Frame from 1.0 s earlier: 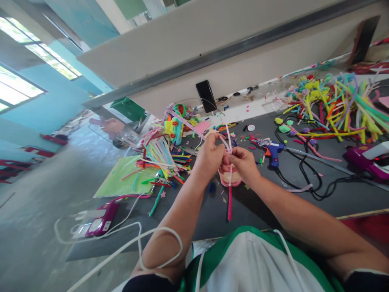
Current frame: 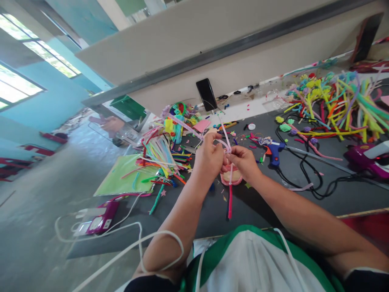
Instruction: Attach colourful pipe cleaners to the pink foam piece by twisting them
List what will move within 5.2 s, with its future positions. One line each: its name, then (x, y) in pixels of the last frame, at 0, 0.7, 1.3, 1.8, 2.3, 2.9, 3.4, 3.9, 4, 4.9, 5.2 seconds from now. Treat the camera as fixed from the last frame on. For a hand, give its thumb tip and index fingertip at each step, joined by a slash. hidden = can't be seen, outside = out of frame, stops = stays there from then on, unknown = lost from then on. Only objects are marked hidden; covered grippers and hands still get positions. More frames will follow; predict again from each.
lilac and orange twisted pipe cleaner piece: (227, 147) (224, 147) (222, 148) (222, 149) (222, 149) (219, 154) (218, 154) (221, 152) stops
left hand: (222, 146)/(222, 137) (216, 157)/(217, 158) (216, 157)/(216, 159) (217, 159)/(217, 162) (222, 157)/(218, 156) (222, 157)/(220, 164) (221, 159)/(220, 163) (220, 160)/(220, 161) (220, 160)/(219, 159) (215, 158)/(217, 161) (215, 158)/(217, 161)

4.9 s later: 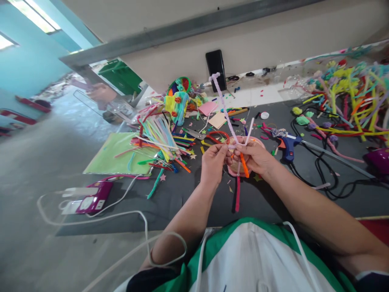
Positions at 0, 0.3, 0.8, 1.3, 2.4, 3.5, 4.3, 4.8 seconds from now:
right hand: (236, 146)/(234, 142) (234, 145)/(235, 144) (236, 147)/(240, 147) (236, 146)/(242, 148) (232, 146)/(238, 151) (233, 149)/(236, 151) (231, 150)/(235, 153) (234, 146)/(234, 147)

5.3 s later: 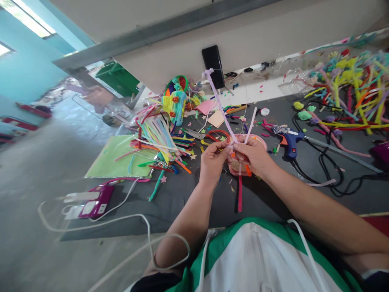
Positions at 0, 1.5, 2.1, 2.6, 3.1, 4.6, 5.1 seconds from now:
lilac and orange twisted pipe cleaner piece: (235, 140) (237, 135) (230, 139) (229, 142) stops

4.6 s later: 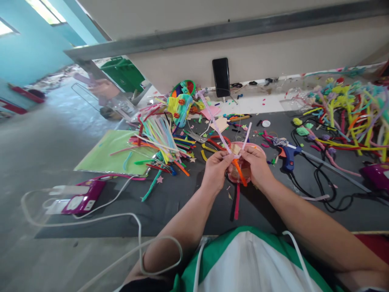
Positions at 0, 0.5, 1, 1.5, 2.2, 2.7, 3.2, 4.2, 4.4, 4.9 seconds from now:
left hand: (234, 155)/(231, 157) (234, 154)/(231, 157) (234, 155)/(230, 157) (231, 154)/(229, 157) (233, 155)/(231, 157) (237, 157)/(232, 159) (234, 153)/(233, 160) (229, 150)/(229, 149) (232, 152)/(230, 150) (233, 154)/(233, 157)
right hand: (239, 151)/(243, 157) (238, 150)/(240, 156) (238, 151)/(239, 155) (234, 156)/(233, 154) (235, 155)/(235, 156) (238, 159)/(242, 158) (238, 162)/(242, 159) (238, 150)/(241, 151) (238, 150)/(240, 150) (237, 152)/(239, 153)

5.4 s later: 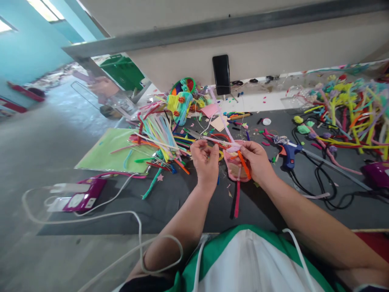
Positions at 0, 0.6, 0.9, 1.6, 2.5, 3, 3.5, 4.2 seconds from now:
left hand: (217, 146)/(208, 141) (230, 154)/(229, 151) (229, 152)/(229, 151) (229, 153)/(235, 152) (234, 153)/(235, 146) (238, 152)/(237, 147) unknown
right hand: (239, 147)/(239, 145) (234, 153)/(235, 149) (233, 153)/(236, 154) (236, 150)/(238, 154) (241, 147)/(239, 146) (240, 148)/(239, 151) (243, 145)/(242, 147) (236, 150)/(244, 144)

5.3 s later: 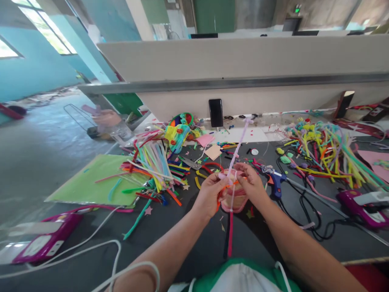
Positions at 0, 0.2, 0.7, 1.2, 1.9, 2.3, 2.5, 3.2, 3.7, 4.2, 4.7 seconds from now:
lilac and orange twisted pipe cleaner piece: (230, 170) (232, 178) (232, 182) (231, 182) (224, 174) (227, 174) (229, 174) (228, 176) (217, 176) (216, 171) (226, 174)
left hand: (229, 178)/(225, 181) (228, 181)/(228, 187) (231, 185)/(231, 188) (231, 183)/(229, 188) (223, 177)/(220, 182) (222, 180)/(221, 182) (222, 182)/(222, 182) (223, 183)/(221, 186) (217, 176)/(216, 179) (218, 174)/(216, 177) (227, 181)/(224, 176)
right hand: (238, 176)/(236, 166) (235, 178)/(229, 171) (232, 183)/(230, 183) (233, 184)/(232, 187) (239, 178)/(236, 179) (239, 177)/(236, 177) (236, 178)/(238, 180) (235, 175)/(233, 174) (237, 182)/(231, 180) (220, 187)/(221, 177) (227, 178)/(228, 178)

